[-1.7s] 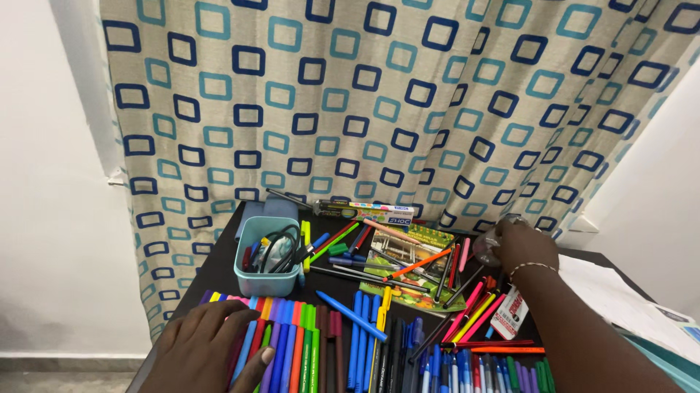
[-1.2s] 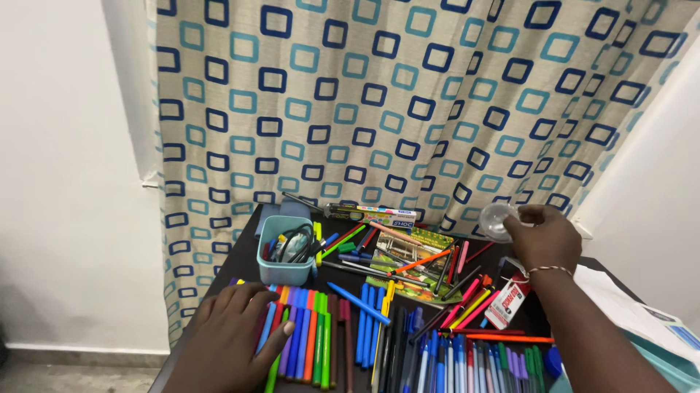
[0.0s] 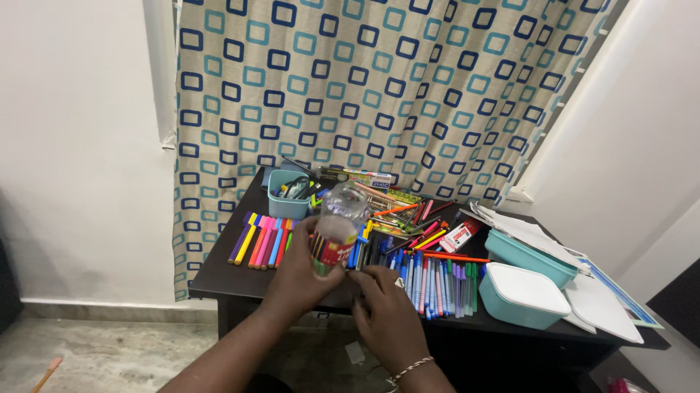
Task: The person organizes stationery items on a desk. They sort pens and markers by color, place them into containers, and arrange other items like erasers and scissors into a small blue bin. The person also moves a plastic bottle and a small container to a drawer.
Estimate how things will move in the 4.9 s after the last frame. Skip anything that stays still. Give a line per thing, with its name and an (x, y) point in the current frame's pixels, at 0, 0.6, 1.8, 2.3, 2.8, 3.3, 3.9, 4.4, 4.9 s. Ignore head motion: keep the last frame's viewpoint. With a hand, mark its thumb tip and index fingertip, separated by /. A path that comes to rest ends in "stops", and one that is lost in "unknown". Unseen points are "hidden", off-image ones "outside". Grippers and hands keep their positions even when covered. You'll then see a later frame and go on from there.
clear plastic jar with red label: (337, 229) (337, 234) (349, 243) (354, 248) (352, 247) (475, 383) outside outside outside
dark wooden desk drawer: hidden hidden (476, 363) outside (509, 384) outside outside stops
left hand: (344, 264)/(320, 217) (344, 269)/(315, 217) (356, 284)/(324, 236) (358, 289)/(327, 238) (356, 291)/(325, 244) outside/(442, 351) outside outside (422, 305)/(424, 270)
right hand: (357, 302)/(354, 274) (442, 274)/(444, 266) (452, 333)/(465, 349) outside outside outside outside outside outside

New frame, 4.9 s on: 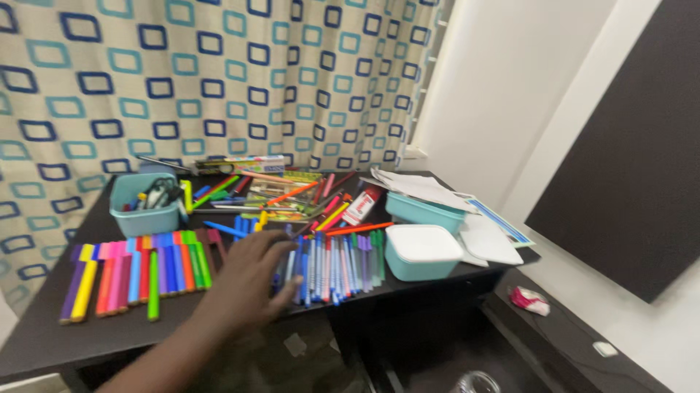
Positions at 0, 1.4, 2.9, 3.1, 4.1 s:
bunch of blue and pink striped pens: hidden (313, 265) (315, 253) (316, 253) (328, 249)
left hand: (301, 285)/(296, 247) (285, 303)/(285, 261) (250, 236)/(241, 256) stops
right hand: outside/(393, 388) (327, 267)/(319, 250) (320, 299)/(314, 274) (318, 298)/(314, 279) (337, 261)/(340, 247)

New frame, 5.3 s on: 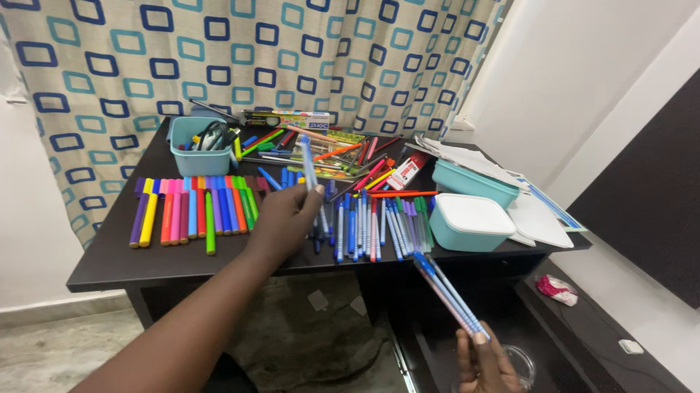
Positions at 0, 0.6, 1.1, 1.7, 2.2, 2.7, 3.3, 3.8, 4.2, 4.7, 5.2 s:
clear plastic jar with red label: (516, 368) (516, 368) (516, 368) (526, 369) (534, 369) (527, 368) (519, 363) (515, 364) (513, 362) (511, 361) (500, 369)
bunch of blue and pink striped pens: (448, 296) (476, 324) (545, 332) (605, 329) (619, 344) (610, 348) (556, 337) (542, 341) (542, 340) hidden hidden
blue striped ballpoint pen: (312, 178) (464, 280) (560, 307) (621, 328) hidden hidden hidden hidden hidden hidden hidden
left hand: (324, 193)/(312, 212) (480, 299)/(489, 312) (562, 332)/(556, 328) (584, 353)/(587, 336) (552, 388)/(532, 320) (542, 385)/(526, 334) (531, 370)/(521, 331) (525, 369)/(520, 328) (524, 370)/(515, 330) (523, 371)/(514, 327) (535, 365)/(532, 346)
right hand: (482, 341)/(478, 327) (489, 371)/(488, 355) (610, 349)/(599, 324) (589, 308)/(577, 300) (644, 321)/(633, 316) (627, 323)/(632, 318) (546, 316)/(547, 310) (540, 319)/(541, 315) (538, 321)/(541, 316) (534, 321)/(535, 317) (524, 313)/(511, 310)

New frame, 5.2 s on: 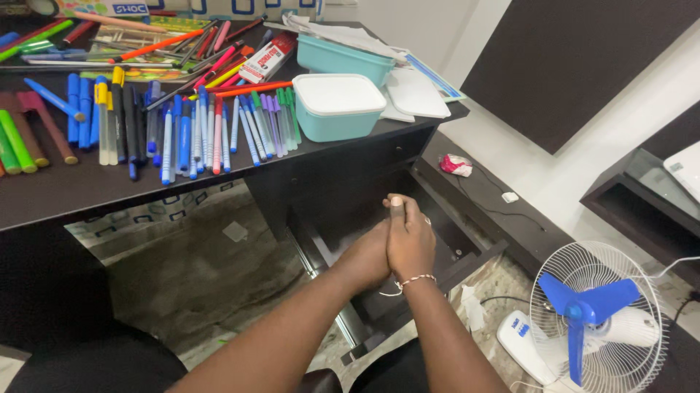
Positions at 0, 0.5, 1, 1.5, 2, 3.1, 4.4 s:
clear plastic jar with red label: (384, 258) (375, 266) (369, 280) stops
left hand: (412, 246)/(411, 229) (354, 244)/(369, 231) (189, 138)/(194, 113) (195, 148)/(202, 133) (190, 146)/(195, 130) (145, 104)/(148, 131) (155, 108)/(152, 133)
right hand: (398, 199)/(391, 199) (385, 205)/(388, 214) (324, 177)/(325, 155) (246, 187)/(229, 156) (239, 175)/(225, 156) (176, 153)/(149, 126) (233, 154)/(244, 143)

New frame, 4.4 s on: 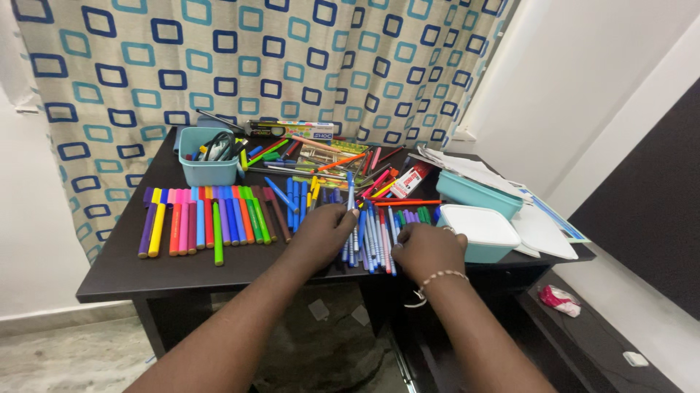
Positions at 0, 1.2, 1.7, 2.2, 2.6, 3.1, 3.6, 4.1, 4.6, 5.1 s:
blue striped ballpoint pen: (351, 201) (353, 203) (354, 201) (356, 199) (355, 196) (336, 169) (456, 191) (516, 256) (535, 299) (541, 336)
light blue striped pen: hidden hidden hidden (408, 179) (423, 192) (441, 209) (483, 243) (524, 305) (538, 348) hidden
light blue pen with blue cap: hidden hidden (409, 227) (432, 207) (442, 230) (464, 250) (500, 282) (553, 333) (535, 356) hidden
left hand: (358, 212)/(345, 226) (358, 214)/(345, 226) (359, 214)/(346, 226) (362, 214)/(348, 225) (359, 210)/(348, 221) (348, 183)/(356, 188) (487, 213)/(467, 211) (532, 278)/(515, 276) (544, 323)/(531, 319) (532, 353)/(529, 346)
right hand: (397, 252)/(403, 243) (386, 238)/(407, 222) (394, 223)/(421, 218) (423, 209)/(436, 215) (435, 229)/(442, 231) (457, 251)/(463, 249) (495, 285)/(500, 282) (545, 334)/(547, 332) (531, 365)/(533, 354) (544, 346)/(508, 350)

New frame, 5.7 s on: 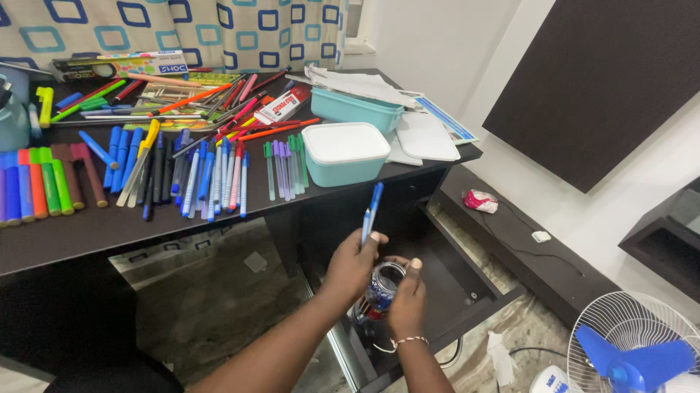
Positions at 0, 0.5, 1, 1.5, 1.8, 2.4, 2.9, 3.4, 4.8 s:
clear plastic jar with red label: (378, 293) (381, 305) (379, 299) (377, 293) (376, 289) (378, 294) (342, 285) (342, 285) hidden
blue striped ballpoint pen: (370, 218) (391, 222) (395, 234) hidden hidden hidden hidden hidden hidden
left hand: (379, 235)/(384, 242) (404, 238)/(410, 238) (404, 246)/(410, 244) (403, 249)/(407, 241) (373, 259)/(377, 243) (157, 187)/(145, 146) (149, 193)/(149, 158) (146, 192)/(153, 162) (140, 191)/(146, 168)
right hand: (418, 260)/(387, 262) (417, 259)/(397, 258) (417, 254)/(390, 262) (415, 255)/(387, 261) (414, 260)/(388, 258) (421, 251)/(421, 257) (271, 231)/(269, 193) (228, 228)/(206, 181) (218, 186)/(236, 180)

